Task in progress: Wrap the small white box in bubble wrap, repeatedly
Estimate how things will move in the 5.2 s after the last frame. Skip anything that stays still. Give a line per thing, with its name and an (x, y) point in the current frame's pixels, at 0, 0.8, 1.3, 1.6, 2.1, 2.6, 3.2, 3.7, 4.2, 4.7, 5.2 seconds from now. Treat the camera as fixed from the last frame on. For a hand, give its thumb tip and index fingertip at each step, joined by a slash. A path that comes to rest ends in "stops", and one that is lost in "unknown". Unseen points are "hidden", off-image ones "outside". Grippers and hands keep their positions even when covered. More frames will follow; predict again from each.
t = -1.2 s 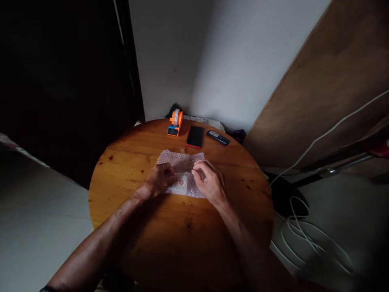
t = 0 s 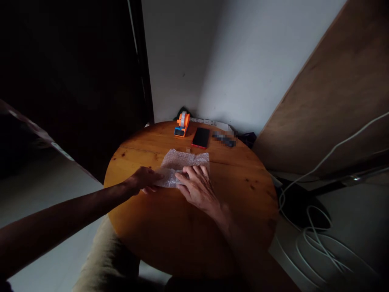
bubble wrap sheet: (181, 168) (191, 165) (193, 169) (194, 170) (193, 171) (188, 166) (185, 166) (187, 167) (187, 165) (187, 171) (186, 187)
left hand: (164, 176)/(159, 180) (180, 175)/(178, 176) (184, 181)/(185, 181) (184, 183)/(186, 180) (184, 184)/(188, 179) (185, 185)/(190, 179) (180, 180)/(182, 169) (182, 180)/(184, 177) (183, 182)/(192, 173) (182, 180)/(184, 173) (181, 183)/(183, 179)
right hand: (179, 184)/(176, 179) (179, 185)/(178, 171) (201, 178)/(197, 162) (209, 185)/(216, 174) (201, 179)/(211, 167) (191, 175)/(199, 160) (188, 186)/(185, 164) (198, 172)/(198, 162) (187, 164)/(188, 162) unknown

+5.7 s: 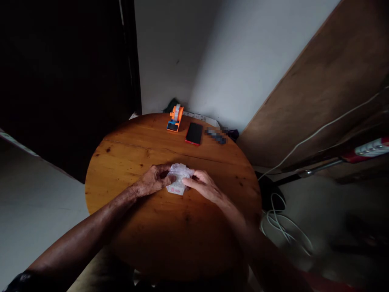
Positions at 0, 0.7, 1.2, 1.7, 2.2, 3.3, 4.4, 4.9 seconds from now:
left hand: (178, 177)/(180, 174) (180, 180)/(181, 170) (180, 183)/(180, 162) stops
right hand: (182, 180)/(181, 181) (179, 182)/(177, 171) (185, 173)/(183, 172) (184, 167)/(181, 172) (183, 170)/(181, 176) (185, 172)/(178, 172) stops

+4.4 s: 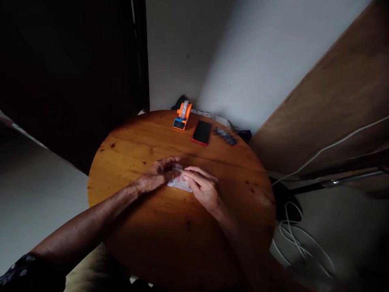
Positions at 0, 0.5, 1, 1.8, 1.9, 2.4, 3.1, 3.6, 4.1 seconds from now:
left hand: (182, 173)/(182, 160) (183, 172)/(183, 161) (182, 172)/(182, 162) (183, 170)/(183, 168) (183, 171)/(183, 168) (181, 170)/(181, 166) (176, 166)/(175, 157) (181, 171)/(179, 160) (182, 175)/(183, 165)
right hand: (187, 176)/(178, 173) (189, 175)/(180, 172) (188, 176)/(180, 174) (195, 174)/(189, 164) (193, 175)/(188, 166) (196, 172)/(191, 166) (194, 173)/(190, 172) (191, 174)/(189, 163) (190, 178)/(185, 171)

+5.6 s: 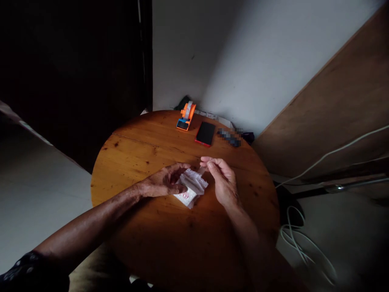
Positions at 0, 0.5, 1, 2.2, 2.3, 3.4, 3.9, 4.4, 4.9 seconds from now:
bubble wrap sheet: (191, 187) (189, 181) (184, 191) (187, 178) (187, 178) (185, 173) stops
small white box with red print: (187, 194) (186, 191) hidden (178, 179) stops
left hand: (188, 192)/(192, 168) (188, 189)/(189, 160) (189, 179)/(188, 170) (182, 171)/(176, 160) (180, 173)/(176, 163) (172, 163)/(176, 162) unknown
right hand: (209, 162)/(205, 162) (198, 171)/(197, 161) (207, 163)/(205, 158) (206, 166)/(207, 171) (206, 165)/(207, 171) (205, 166)/(203, 162) (202, 163)/(204, 160) (211, 160)/(209, 167) (210, 161)/(208, 166)

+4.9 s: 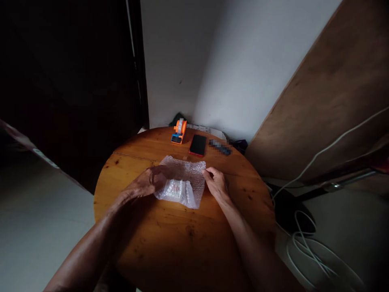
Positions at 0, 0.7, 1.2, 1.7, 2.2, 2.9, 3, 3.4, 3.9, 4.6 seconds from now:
bubble wrap sheet: (181, 181) (169, 190) (172, 194) (178, 201) (177, 201) (174, 202) (174, 201) (175, 198) (172, 199) (176, 199)
small white box with red print: (176, 188) (176, 188) (176, 188) (176, 188) (176, 188) (176, 188) (174, 191) (229, 182) stops
left hand: (160, 181)/(170, 171) (155, 172)/(159, 170) (169, 242)/(180, 230) (171, 207)/(174, 183) (172, 213)/(173, 179) (176, 214)/(172, 173) (175, 213)/(172, 173) (179, 222)/(181, 183) (181, 225)/(182, 187) (178, 182)/(179, 169)
right hand: (202, 170)/(201, 175) (202, 170)/(202, 175) (201, 171)/(201, 176) (201, 171)/(200, 176) (201, 171)/(200, 173) (185, 191)/(182, 179) (176, 202)/(171, 183) (228, 187)/(227, 172) (176, 187)/(172, 178) (184, 180)/(183, 172)

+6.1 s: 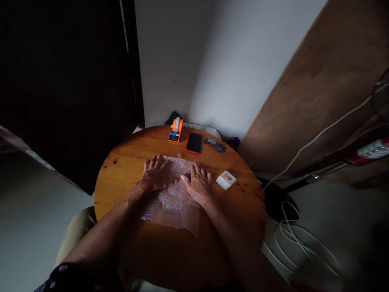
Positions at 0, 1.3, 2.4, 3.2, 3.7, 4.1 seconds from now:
small white box with red print: (226, 179) (226, 179) (226, 179) (200, 172) (176, 184) (171, 184)
left hand: (177, 181)/(167, 161) (171, 173)/(167, 160) unknown
right hand: (183, 175)/(191, 165) (187, 172)/(190, 165) (189, 173)/(190, 165) (199, 176)/(198, 163) (178, 192)/(174, 173) (175, 193)/(169, 173)

